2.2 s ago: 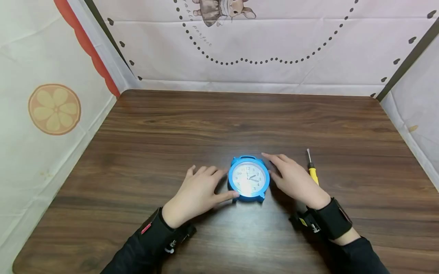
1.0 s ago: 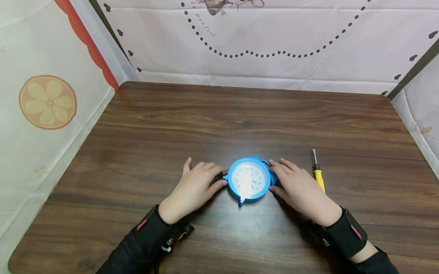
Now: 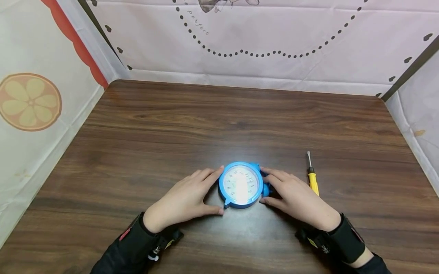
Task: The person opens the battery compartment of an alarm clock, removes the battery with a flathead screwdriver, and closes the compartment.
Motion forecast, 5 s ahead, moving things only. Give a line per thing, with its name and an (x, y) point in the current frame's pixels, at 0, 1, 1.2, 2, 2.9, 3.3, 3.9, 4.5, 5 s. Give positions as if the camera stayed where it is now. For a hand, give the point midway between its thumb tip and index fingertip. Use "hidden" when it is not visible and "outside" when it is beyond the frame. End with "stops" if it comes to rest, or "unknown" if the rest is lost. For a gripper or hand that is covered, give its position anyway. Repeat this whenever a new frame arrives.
blue alarm clock: (241, 184) (245, 178) (249, 179) (250, 182) (249, 181) (249, 182) (250, 182) stops
small blue battery cover: hidden hidden (238, 182) (240, 182) (240, 179) (241, 179) (241, 179) (247, 174) hidden
left hand: (216, 188) (211, 182) (215, 183) (218, 191) (218, 188) (216, 189) (216, 187) (232, 179) (233, 180)
right hand: (252, 189) (265, 178) (269, 175) (267, 176) (265, 173) (264, 176) (270, 183) stops

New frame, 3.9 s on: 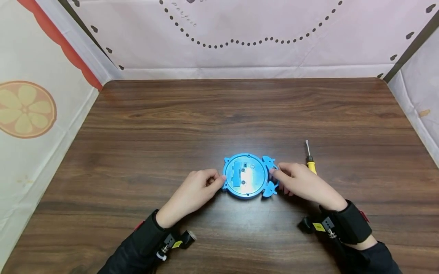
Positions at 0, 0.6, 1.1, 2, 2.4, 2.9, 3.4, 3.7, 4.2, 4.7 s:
left hand: (211, 183) (225, 174) (227, 175) (228, 175) (224, 174) (227, 176) (228, 176) (226, 175) (221, 176) (215, 175)

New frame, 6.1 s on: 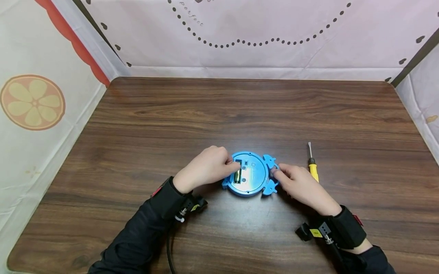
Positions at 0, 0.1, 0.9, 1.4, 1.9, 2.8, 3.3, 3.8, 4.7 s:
small blue battery cover: hidden hidden (232, 173) (231, 173) (223, 160) (208, 151) (208, 151) (209, 152) (206, 146)
left hand: (219, 167) (219, 168) (218, 166) (218, 165) (210, 157) (197, 152) (197, 152) (199, 155) (209, 189)
right hand: (266, 176) (266, 176) (266, 175) (266, 176) (266, 176) (266, 176) (266, 176) (265, 176) (260, 163)

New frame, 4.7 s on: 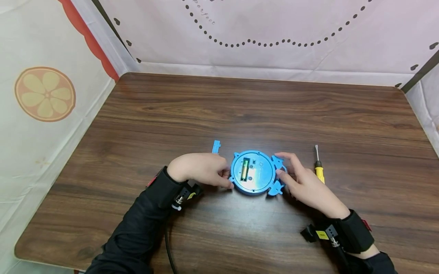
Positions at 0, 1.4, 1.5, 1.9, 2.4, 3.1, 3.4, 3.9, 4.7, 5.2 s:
green and gold battery: (245, 170) (254, 165) stops
left hand: (216, 186) (226, 162) (226, 162) (226, 162) (225, 162) (226, 187) (229, 189) (228, 189) (225, 189) (225, 189)
right hand: (267, 164) (267, 192) (267, 193) (266, 194) (267, 194) (267, 193) (268, 194) (277, 179) (305, 170) (303, 169)

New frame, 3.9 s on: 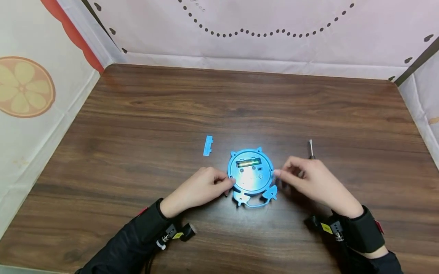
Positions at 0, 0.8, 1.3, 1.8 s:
right hand: (271, 176) (299, 167) (297, 165) (304, 155)

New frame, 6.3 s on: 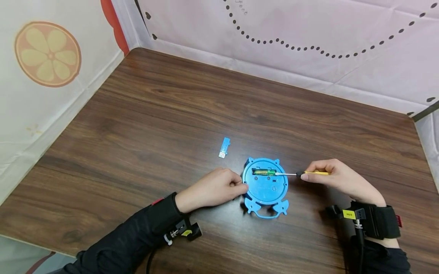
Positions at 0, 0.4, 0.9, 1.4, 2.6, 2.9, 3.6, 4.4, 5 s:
yellow-handled flathead screwdriver: (305, 174) (325, 153) (337, 155) (335, 169) stops
right hand: (296, 177) (314, 158) (328, 158) (322, 172) (319, 171) (321, 165) (276, 169) (269, 172) (266, 170)

